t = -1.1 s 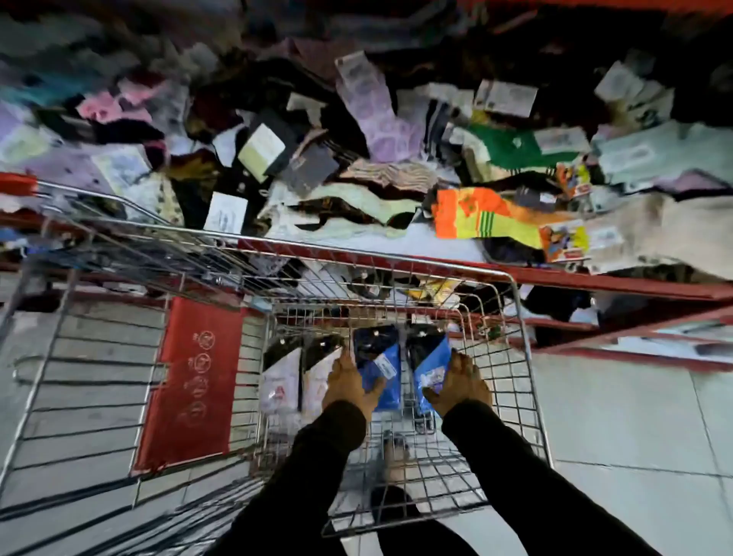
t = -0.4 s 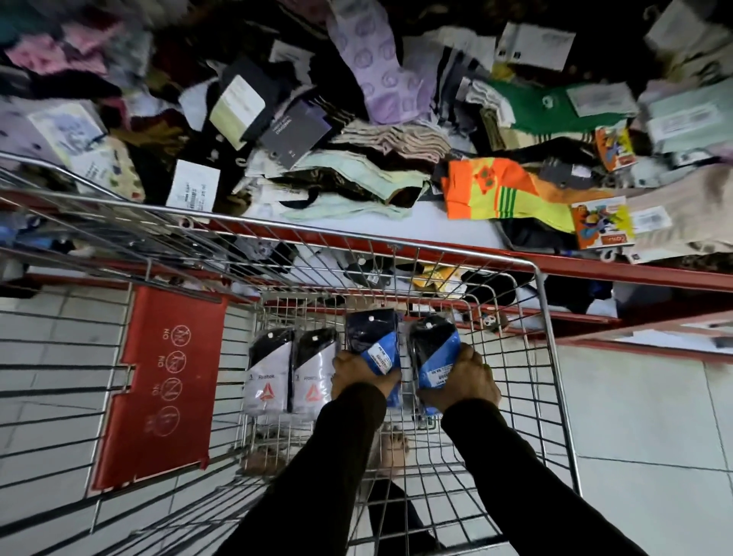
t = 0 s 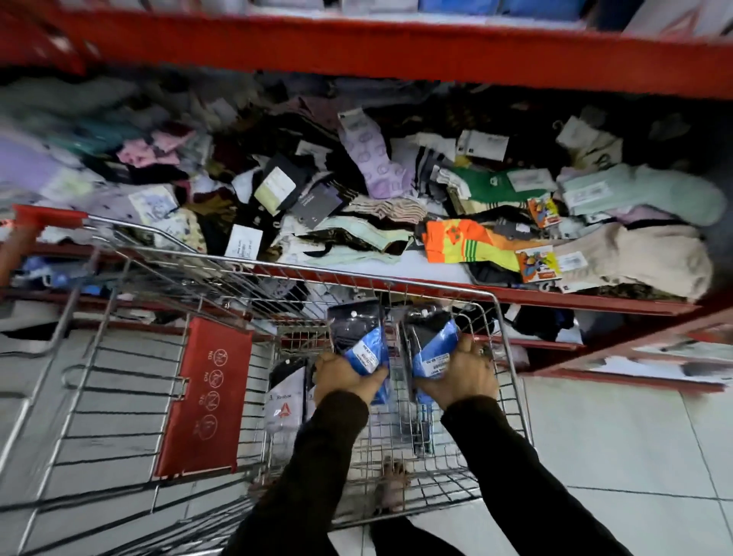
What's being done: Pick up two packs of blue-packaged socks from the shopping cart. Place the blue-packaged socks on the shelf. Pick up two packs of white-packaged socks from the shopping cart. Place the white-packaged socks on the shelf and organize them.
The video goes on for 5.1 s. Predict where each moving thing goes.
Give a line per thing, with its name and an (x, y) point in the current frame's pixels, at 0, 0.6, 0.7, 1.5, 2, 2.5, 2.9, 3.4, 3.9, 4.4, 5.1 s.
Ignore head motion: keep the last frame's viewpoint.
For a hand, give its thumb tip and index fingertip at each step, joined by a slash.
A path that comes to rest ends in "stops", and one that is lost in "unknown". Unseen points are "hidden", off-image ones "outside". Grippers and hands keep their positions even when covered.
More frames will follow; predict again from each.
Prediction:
blue and black sock pack: (360, 344) (336, 236) (334, 187) outside outside outside stops
blue and black sock pack: (431, 350) (470, 239) (490, 188) outside outside outside stops
white Reebok sock pack: (285, 395) (285, 395) (285, 395) (285, 395) (285, 395) (285, 395) (285, 395) (285, 395) (289, 386) (291, 380) (261, 270)
white Reebok sock pack: (310, 395) (310, 395) (310, 395) (310, 395) (310, 395) (310, 395) (310, 395) (310, 395) (327, 381) (338, 374) (365, 261)
left hand: (387, 368)/(340, 362) (379, 278)/(286, 243) (386, 238)/(279, 192) outside outside (399, 131)/(402, 81) (295, 318)/(284, 294) (293, 400)/(269, 393) (307, 402)/(273, 398) (312, 396)/(268, 390) (299, 307)/(221, 282)
right hand: (409, 380)/(459, 343) (432, 293)/(520, 223) (442, 258)/(545, 177) outside (518, 8)/outside (476, 122)/(511, 94) (356, 322)/(376, 296) (311, 419)/(353, 377) (310, 416)/(354, 369) (324, 401)/(368, 367) (344, 316)/(403, 253)

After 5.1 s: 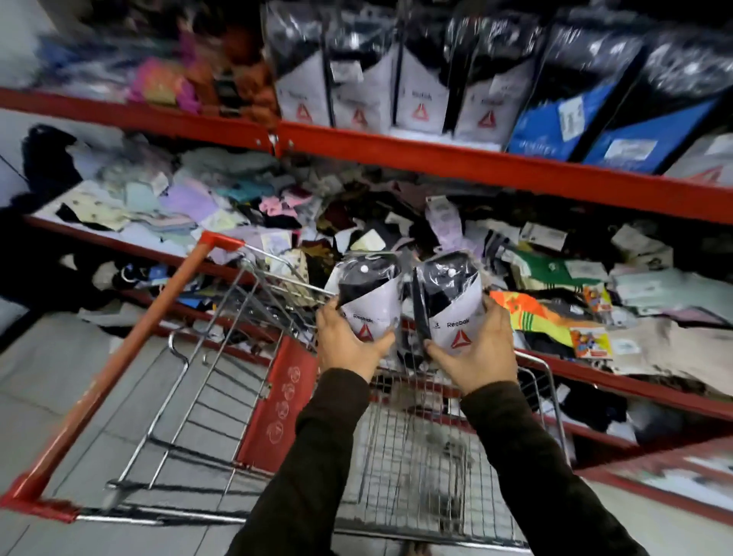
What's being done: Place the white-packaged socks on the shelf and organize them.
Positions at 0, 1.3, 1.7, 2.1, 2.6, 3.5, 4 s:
white Reebok sock pack: (370, 298) (419, 49) (425, 75) (436, 65) stops
white Reebok sock pack: (451, 304) (503, 60) (496, 82) stops
left hand: (394, 331)/(336, 302) (448, 86)/(385, 55) (446, 114)/(388, 75) (438, 100)/(411, 12) (417, 90)/(458, 4) (583, 102)/outside (568, 103)/outside
right hand: (427, 344)/(480, 304) (454, 110)/(533, 74) (457, 124)/(521, 103) (516, 84)/(580, 23) (479, 107)/(500, 5) (617, 120)/outside (621, 126)/(688, 15)

